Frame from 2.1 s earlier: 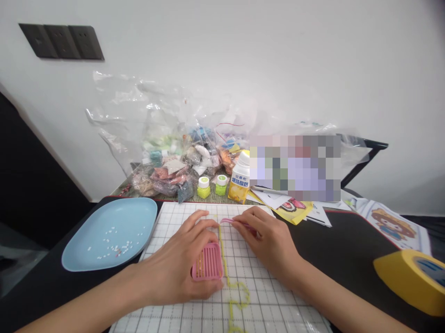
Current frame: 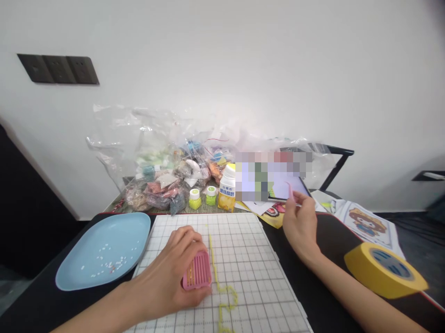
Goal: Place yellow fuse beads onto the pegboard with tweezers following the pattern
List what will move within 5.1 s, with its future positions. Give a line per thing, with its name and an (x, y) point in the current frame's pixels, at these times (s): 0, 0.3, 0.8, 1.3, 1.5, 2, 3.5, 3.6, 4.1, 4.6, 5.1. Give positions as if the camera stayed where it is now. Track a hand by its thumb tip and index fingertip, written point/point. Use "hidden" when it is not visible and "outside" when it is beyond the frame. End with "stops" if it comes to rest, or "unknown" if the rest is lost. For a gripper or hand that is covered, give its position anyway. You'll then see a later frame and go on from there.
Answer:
pink tweezers: (291, 194) (285, 204) (283, 202) (286, 196) (284, 199) (283, 199) (282, 191) (281, 191) (280, 188) (278, 186) (276, 183)
right hand: (289, 198)/(289, 194) (284, 207)/(282, 201) (284, 207)/(282, 201) (290, 201)/(288, 196) (288, 205)/(289, 202) (286, 203)/(287, 200) (284, 196)/(282, 191) (284, 196)/(282, 192) (283, 193)/(280, 189) (280, 191)/(279, 186) (279, 188)/(278, 183)

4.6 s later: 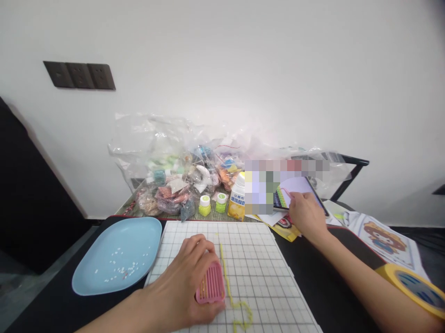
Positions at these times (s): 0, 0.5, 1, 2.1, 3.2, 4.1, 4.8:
pink tweezers: (290, 195) (287, 192) (286, 189) (285, 185) (289, 190) (242, 270) (250, 254)
left hand: (217, 304)/(222, 273) (215, 306)/(220, 275) (218, 307)/(219, 273) (216, 308)/(219, 275) (218, 302)/(220, 274) (212, 290)/(219, 270) (212, 291)/(218, 269)
right hand: (293, 200)/(291, 195) (292, 197)/(290, 192) (291, 195)/(289, 190) (290, 191)/(287, 186) (289, 195)/(287, 190) (246, 275)/(236, 269) (251, 258)/(247, 255)

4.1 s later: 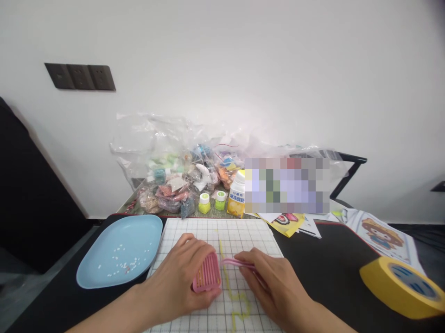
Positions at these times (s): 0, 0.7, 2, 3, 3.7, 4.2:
pink ridged bead tray: (207, 273) (206, 273) (207, 262) (208, 271) (208, 271) (209, 276)
pink tweezers: (240, 264) (248, 248) (230, 265) (236, 234) stops
left hand: (211, 283)/(218, 264) (211, 284)/(217, 263) (212, 270)/(218, 251) (212, 284)/(222, 253) (212, 285)/(224, 253) (211, 289)/(222, 262)
right hand: (244, 268)/(234, 263) (248, 252)/(245, 250) (236, 266)/(230, 263) (237, 234)/(237, 235) stops

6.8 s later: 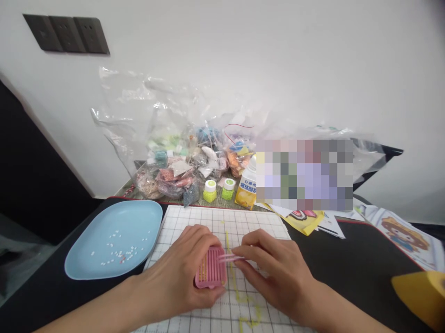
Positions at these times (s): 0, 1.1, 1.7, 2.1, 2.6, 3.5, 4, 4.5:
pink tweezers: (234, 257) (238, 236) (244, 228) (243, 229) (244, 229) (248, 225) (232, 253) (223, 251)
right hand: (240, 260)/(234, 253) (247, 238)/(239, 234) (247, 229)/(243, 227) (246, 229)/(242, 227) (247, 229)/(242, 227) (252, 227)/(246, 225) (239, 255)/(230, 251) (235, 257)/(223, 253)

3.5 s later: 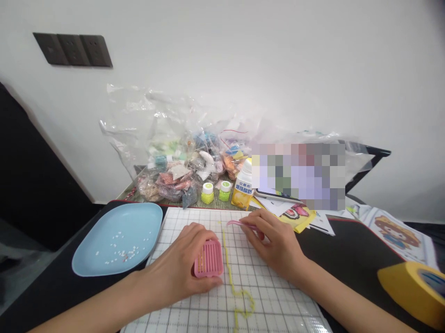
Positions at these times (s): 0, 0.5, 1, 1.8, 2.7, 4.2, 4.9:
pink tweezers: (243, 224) (227, 249) (219, 248) (240, 223) (238, 226) stops
right hand: (245, 226)/(241, 224) (233, 251)/(226, 247) (230, 253)/(219, 250) (243, 223)/(239, 224) (242, 227)/(236, 225) stops

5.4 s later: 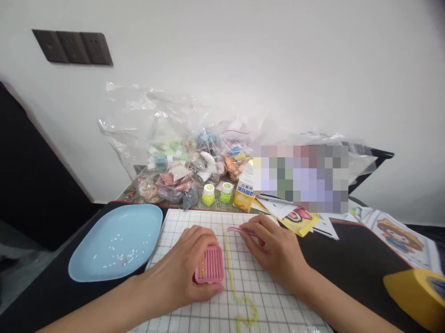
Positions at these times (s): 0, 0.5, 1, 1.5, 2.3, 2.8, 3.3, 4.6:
pink tweezers: (242, 230) (226, 253) (220, 255) (222, 253) (239, 221) (238, 228) (238, 228) (267, 222)
right hand: (244, 231)/(241, 230) (236, 256)/(226, 249) (235, 259)/(223, 255) (236, 255)/(223, 252) (248, 227)/(241, 222) (244, 228)/(238, 227) (244, 229)/(237, 227) (263, 216)/(260, 211)

